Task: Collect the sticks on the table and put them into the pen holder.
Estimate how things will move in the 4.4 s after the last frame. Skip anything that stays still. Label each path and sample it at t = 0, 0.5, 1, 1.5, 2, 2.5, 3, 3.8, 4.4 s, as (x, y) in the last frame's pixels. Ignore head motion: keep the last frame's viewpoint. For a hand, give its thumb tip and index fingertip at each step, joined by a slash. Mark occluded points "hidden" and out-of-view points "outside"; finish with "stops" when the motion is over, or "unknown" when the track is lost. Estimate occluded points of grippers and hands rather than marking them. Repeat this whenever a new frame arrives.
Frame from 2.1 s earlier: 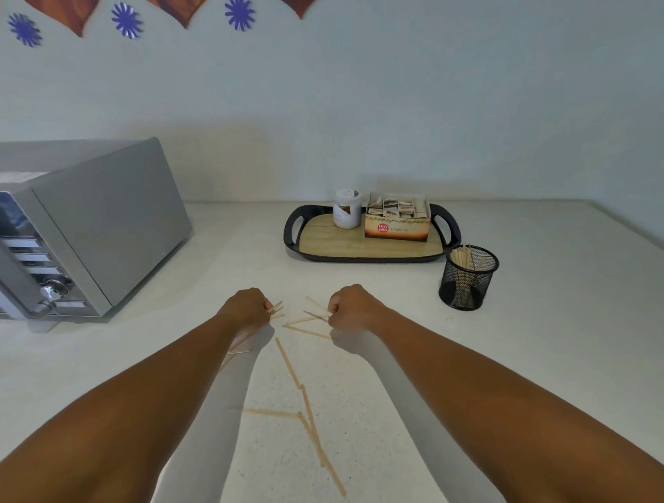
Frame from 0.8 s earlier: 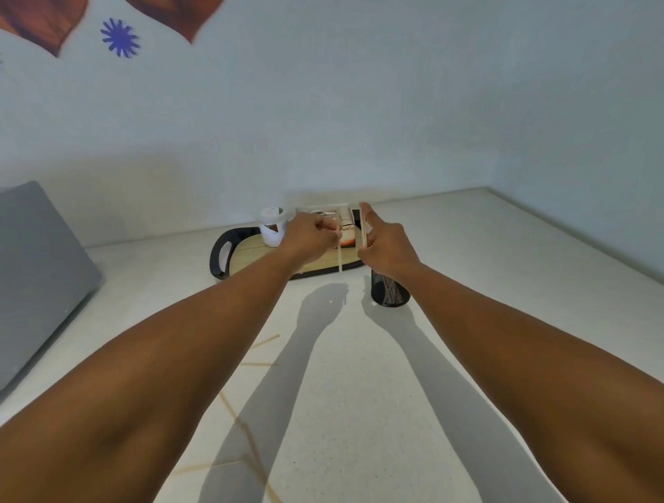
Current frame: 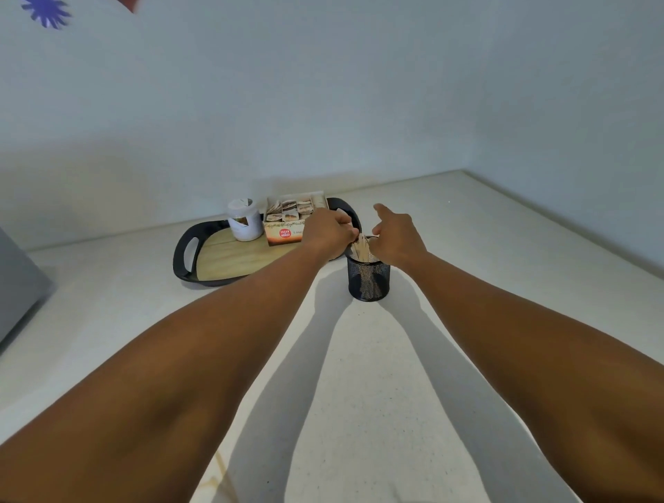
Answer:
small bunch of wooden sticks: (130, 398) (130, 398) (130, 398) (130, 398) (87, 419) (117, 401) (141, 375) (247, 307) (340, 236)
small bunch of wooden sticks: (229, 358) (229, 358) (229, 358) (229, 358) (231, 365) (248, 370) (247, 351) (314, 267) (361, 218)
left hand: (354, 232)/(354, 225) (299, 248)/(300, 241) (223, 309)/(226, 302) (165, 372)/(162, 359) (153, 386)/(159, 375) (156, 367)/(151, 368) (176, 359)/(183, 344) (269, 273)/(276, 248) (340, 207)/(333, 185)
right hand: (376, 241)/(378, 203) (335, 239)/(330, 213) (273, 303)/(264, 293) (225, 351)/(218, 341) (237, 359)/(229, 368) (242, 374)/(236, 370) (239, 361)/(240, 361) (307, 267)/(306, 231) (361, 212)/(364, 181)

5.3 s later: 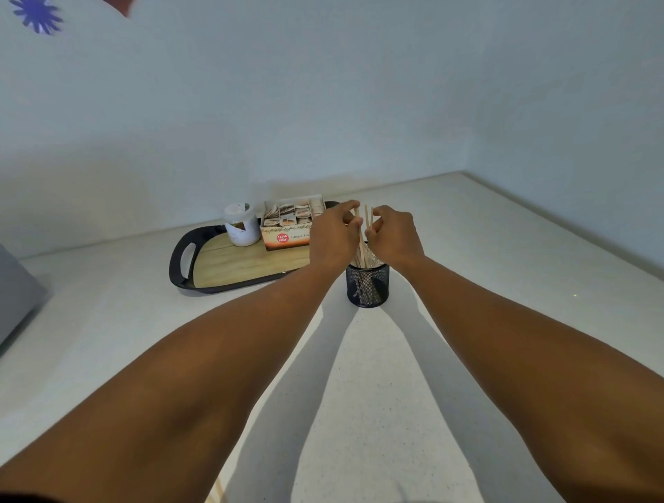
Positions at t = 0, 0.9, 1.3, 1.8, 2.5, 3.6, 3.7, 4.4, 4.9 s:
small bunch of wooden sticks: hidden hidden hidden hidden (94, 442) (132, 432) (135, 429) (168, 367) (242, 324)
small bunch of wooden sticks: outside outside outside outside outside (236, 463) (238, 461) (266, 408) (280, 330)
left hand: (358, 216)/(356, 201) (261, 270)/(266, 267) (209, 306)/(213, 303) (145, 372)/(143, 369) (109, 472)/(102, 432) (114, 453)/(119, 449) (113, 453)/(121, 447) (167, 380)/(169, 366) (240, 335)/(246, 333)
right hand: (368, 228)/(375, 211) (291, 266)/(288, 258) (242, 318)/(237, 313) (198, 415)/(210, 396) (211, 491)/(212, 440) (239, 466)/(237, 440) (241, 463)/(238, 444) (260, 398)/(260, 392) (281, 324)/(271, 314)

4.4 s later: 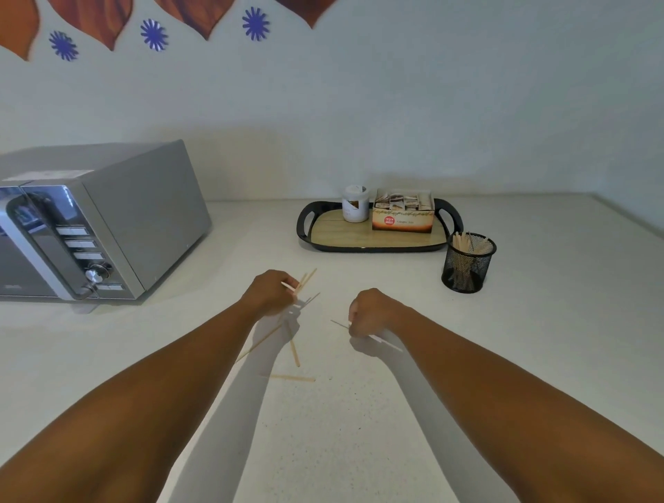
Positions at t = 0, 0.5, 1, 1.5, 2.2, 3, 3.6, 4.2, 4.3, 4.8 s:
small bunch of wooden sticks: (297, 288) (355, 271) (394, 265) (433, 250) (470, 212) (459, 240) hidden hidden hidden hidden
small bunch of wooden sticks: (365, 335) (389, 279) (416, 259) (450, 236) (489, 206) (467, 242) hidden hidden hidden hidden
left hand: (295, 297)/(298, 288) (352, 280)/(358, 279) (390, 270)/(397, 269) (437, 244)/(441, 248) (471, 206)/(476, 204) (443, 222)/(448, 225) (394, 243)/(398, 240) (316, 294)/(315, 284) (302, 301)/(301, 291) (270, 338)/(266, 321)
right hand: (360, 329)/(358, 327) (389, 277)/(381, 269) (418, 255)/(415, 243) (445, 233)/(437, 222) (492, 208)/(489, 197) (477, 215)/(466, 212) (410, 244)/(399, 240) (332, 306)/(331, 300) (320, 316)/(321, 308) (283, 368)/(287, 321)

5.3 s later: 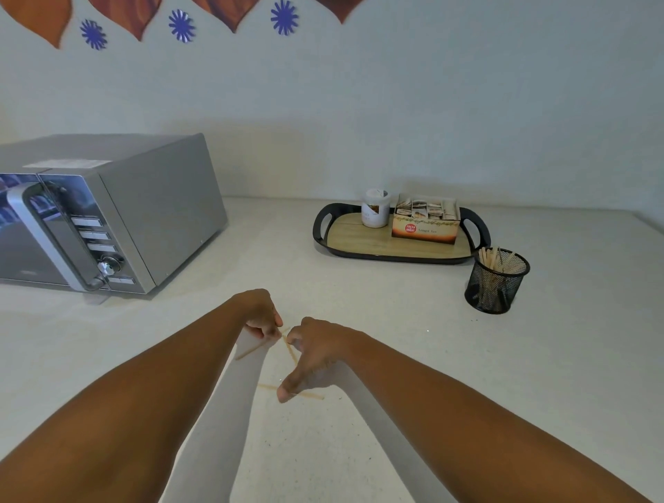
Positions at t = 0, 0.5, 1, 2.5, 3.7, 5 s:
thin wooden stick: (260, 345) (271, 337) (303, 315) (435, 323) hidden (502, 246)
pair of wooden sticks: (292, 391) (306, 351) (396, 322) (452, 330) (460, 326) (501, 254)
left hand: (274, 336)/(276, 330) (282, 330)/(282, 326) (295, 310)/(289, 312) (423, 317)/(418, 314) (430, 332)/(429, 313) (497, 235)/(497, 230)
right hand: (280, 393)/(290, 337) (316, 349)/(310, 349) (405, 325)/(404, 325) (459, 324)/(453, 312) (461, 315)/(465, 319) (510, 249)/(507, 243)

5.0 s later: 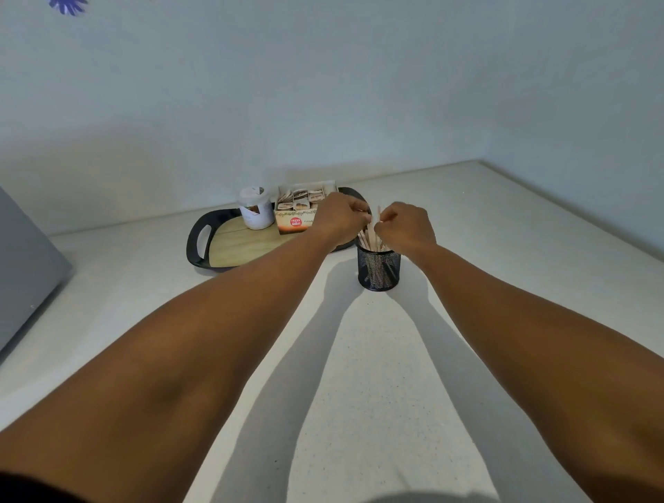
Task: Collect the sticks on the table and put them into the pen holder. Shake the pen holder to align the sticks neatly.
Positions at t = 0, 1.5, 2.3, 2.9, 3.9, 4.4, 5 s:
black mesh pen holder: (379, 262) (332, 272) (305, 267) (294, 273) (294, 285) (294, 295) (305, 271)
left hand: (367, 216)/(367, 210) (279, 278)/(278, 275) (262, 304)/(250, 289) stops
right hand: (382, 226)/(379, 220) (314, 277)/(338, 248) (287, 269)/(324, 243) (272, 280)/(315, 248) (281, 299)/(311, 255) (291, 311)/(308, 263) (284, 291)/(318, 253)

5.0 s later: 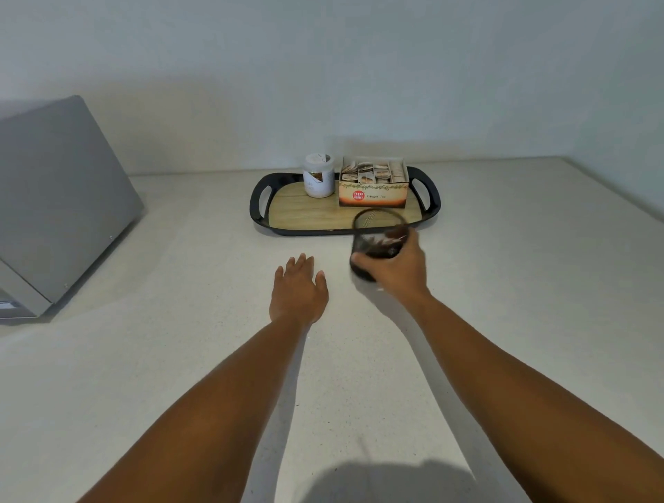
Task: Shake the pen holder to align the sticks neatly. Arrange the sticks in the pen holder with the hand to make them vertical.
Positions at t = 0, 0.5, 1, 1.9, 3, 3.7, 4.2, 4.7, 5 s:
black mesh pen holder: (378, 245) (362, 244) (357, 240) (366, 222) (358, 262) (356, 266) (348, 268) stops
left hand: (320, 271)/(309, 255) (320, 271)/(308, 255) (320, 271)/(309, 254) (319, 270)/(308, 254) (319, 274)/(313, 253) (348, 290)/(339, 259) (360, 294)/(336, 256) (364, 301)/(330, 251) (365, 299)/(338, 258)
right hand: (351, 261)/(388, 229) (342, 256)/(378, 217) (337, 255)/(367, 215) (336, 246)/(381, 207) (346, 285)/(372, 235) (363, 289)/(366, 242) (366, 286)/(360, 243) (378, 229)/(378, 217) (347, 234)/(349, 228)

